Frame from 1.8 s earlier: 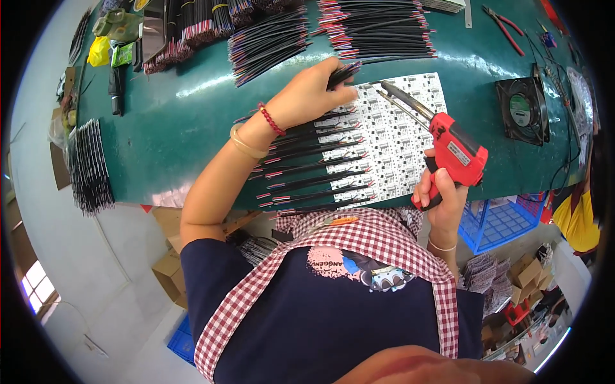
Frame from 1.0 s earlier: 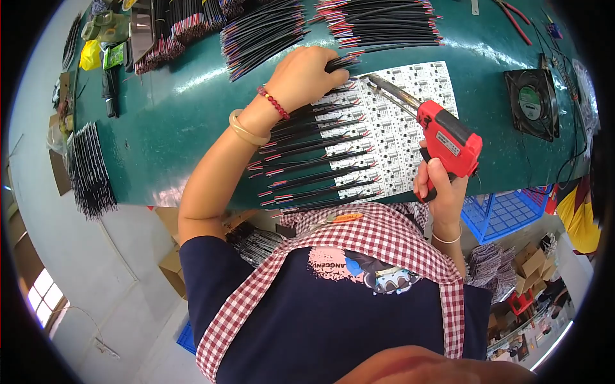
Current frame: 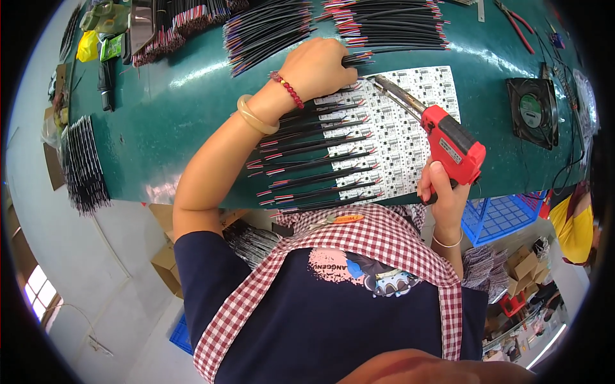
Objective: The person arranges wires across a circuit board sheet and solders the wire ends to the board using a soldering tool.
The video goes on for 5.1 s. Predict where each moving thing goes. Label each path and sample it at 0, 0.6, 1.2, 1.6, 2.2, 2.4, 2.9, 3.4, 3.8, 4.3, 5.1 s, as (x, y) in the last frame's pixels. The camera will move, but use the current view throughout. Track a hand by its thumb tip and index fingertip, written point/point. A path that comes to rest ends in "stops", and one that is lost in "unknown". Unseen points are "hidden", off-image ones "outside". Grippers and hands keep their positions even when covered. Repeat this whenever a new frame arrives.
red soldering gun: (446, 139) (442, 136) (450, 146) (443, 141) (444, 143) (439, 142) (463, 156) (463, 162) (445, 156) (437, 158) (437, 159)
small bunch of black wires: (352, 60) (352, 59) (353, 59) (354, 66) (359, 68) (360, 67) (358, 70) (349, 76) (350, 81) (356, 81) (356, 82)
left hand: (350, 74)/(334, 69) (349, 71)/(334, 64) (351, 74)/(339, 70) (352, 75)/(340, 71) (352, 75)/(341, 71) (351, 74)/(340, 71) (353, 74)/(342, 64) (348, 82)/(339, 73) (349, 88)/(341, 82) (351, 85)/(346, 80) (353, 90)/(343, 84)
right hand: (432, 162)/(427, 158) (432, 160)/(425, 166) (436, 169)/(429, 149) (430, 165)/(423, 153) (431, 166)/(425, 170) (426, 166)/(420, 152) (452, 178)/(442, 157) (454, 183)/(441, 163) (434, 179)/(425, 160) (424, 179)/(416, 195) (423, 181)/(418, 168)

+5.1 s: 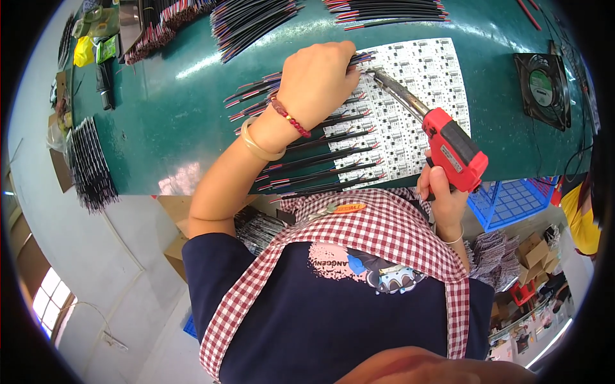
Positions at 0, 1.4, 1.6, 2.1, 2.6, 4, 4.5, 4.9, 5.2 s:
red soldering gun: (447, 142) (466, 147) (466, 150) (446, 155) (441, 159) (450, 166) (436, 159) (454, 161) (457, 163)
small bunch of black wires: (356, 60) (355, 63) (323, 38) (347, 76) (355, 71) (366, 82) (364, 80) (360, 79) (334, 70)
left hand: (353, 69)/(341, 63) (350, 67)/(341, 57) (332, 49)/(319, 43) (352, 81)/(341, 75) (352, 78)/(338, 77) (353, 86)/(345, 81) (351, 84)/(343, 79) (351, 83)/(342, 77) (330, 78)/(322, 70)
right hand: (432, 166)/(426, 152) (454, 168)/(443, 147) (456, 173)/(444, 150) (433, 178)/(427, 157) (423, 182)/(417, 177) (431, 186)/(427, 163) (419, 182)/(414, 164) (441, 182)/(433, 157) (445, 183)/(436, 158)

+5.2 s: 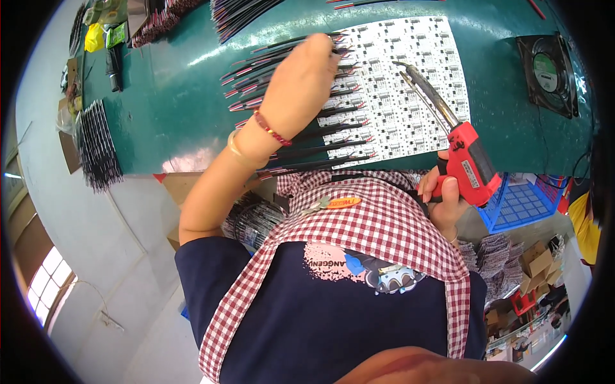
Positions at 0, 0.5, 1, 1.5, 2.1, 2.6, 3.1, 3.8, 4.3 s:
red soldering gun: (465, 156) (455, 160) (443, 158) (448, 164) (443, 160) (449, 163) (439, 163) (440, 161) (456, 167)
small bunch of black wires: (336, 53) (341, 76) (357, 73) (361, 71) (362, 72) (357, 73) (364, 76) (364, 76) (350, 68)
left hand: (332, 61)/(323, 52) (346, 82)/(338, 77) (356, 78)/(342, 74) (355, 75)/(342, 74) (355, 79)/(342, 74) (353, 79)/(342, 74) (352, 82)/(343, 77) (352, 80)/(342, 77) (350, 78)/(340, 72)
right hand: (452, 176)/(444, 150) (440, 185)/(434, 155) (426, 181)/(418, 175) (428, 187)/(426, 159) (426, 185)/(421, 165) (432, 186)/(427, 159) (422, 185)/(418, 171) (423, 182)/(416, 177) (438, 192)/(434, 158)

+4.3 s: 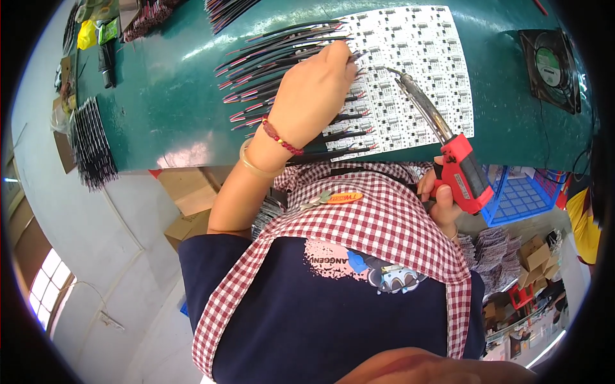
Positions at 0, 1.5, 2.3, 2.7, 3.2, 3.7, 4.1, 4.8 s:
red soldering gun: (460, 163) (455, 170) (446, 171) (447, 173) (452, 174) (464, 175) (469, 176) (453, 174)
small bunch of black wires: (352, 59) (363, 76) (371, 89) (370, 88) (369, 87) (312, 74) (293, 137) (355, 99)
left hand: (352, 69)/(341, 63) (355, 82)/(348, 80) (356, 92)/(354, 87) (357, 93)/(353, 86) (358, 92)/(353, 86) (308, 71)/(308, 68) (303, 111)/(293, 99) (356, 101)/(352, 99)
right hand: (441, 188)/(438, 152) (433, 192)/(425, 190) (427, 192)/(420, 190) (428, 194)/(421, 192) (431, 196)/(423, 190) (447, 196)/(439, 168) (453, 197)/(447, 164) (440, 199)/(428, 194)

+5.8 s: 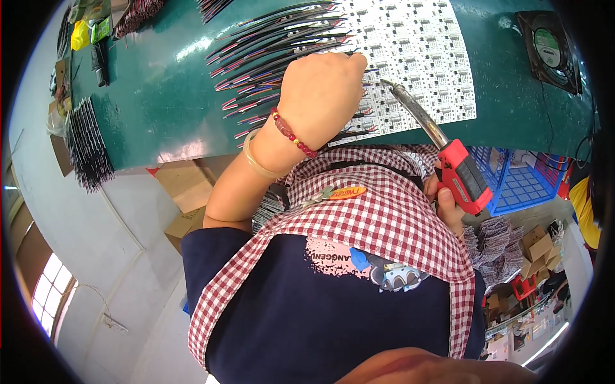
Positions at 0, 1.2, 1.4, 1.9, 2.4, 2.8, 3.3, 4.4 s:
red soldering gun: (458, 166) (447, 169) (462, 171) (467, 173) (455, 178) (451, 178) stops
small bunch of black wires: (367, 71) (370, 86) (370, 85) (286, 54) (362, 98) (366, 94) (368, 92) (369, 86)
left hand: (355, 77)/(345, 78) (359, 90)/(349, 84) (360, 89)/(349, 84) (307, 56)/(298, 55) (359, 104)/(353, 96) stops
right hand: (438, 188)/(430, 184) (425, 191)/(422, 190) (440, 192)/(431, 187) (445, 198)/(440, 163) (438, 201)/(428, 195) (434, 199)/(427, 195) (429, 202)/(425, 197) (429, 202)/(426, 198)

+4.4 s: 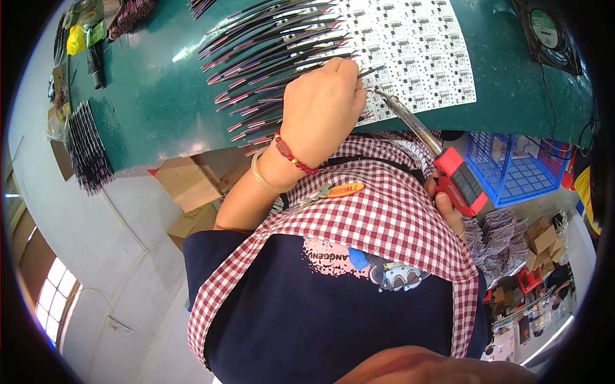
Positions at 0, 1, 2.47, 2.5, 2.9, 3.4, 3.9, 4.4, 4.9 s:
red soldering gun: (454, 173) (457, 175) (468, 174) (468, 176) (458, 177) (467, 181) (456, 181) stops
small bunch of black wires: (365, 74) (371, 83) (363, 84) (359, 89) (370, 102) (372, 104) (374, 106) hidden hidden
left hand: (357, 88)/(349, 85) (361, 90)/(352, 88) (362, 92)/(353, 90) (364, 95)/(356, 93) (365, 103)/(358, 104) (364, 100)/(356, 102) (364, 103)/(360, 104) stops
right hand: (431, 194)/(429, 190) (430, 195)/(426, 191) (450, 200)/(444, 163) (450, 202)/(445, 164) (444, 199)/(434, 194) (448, 205)/(438, 181) (440, 202)/(433, 192) (441, 205)/(432, 196) (436, 201)/(430, 191)

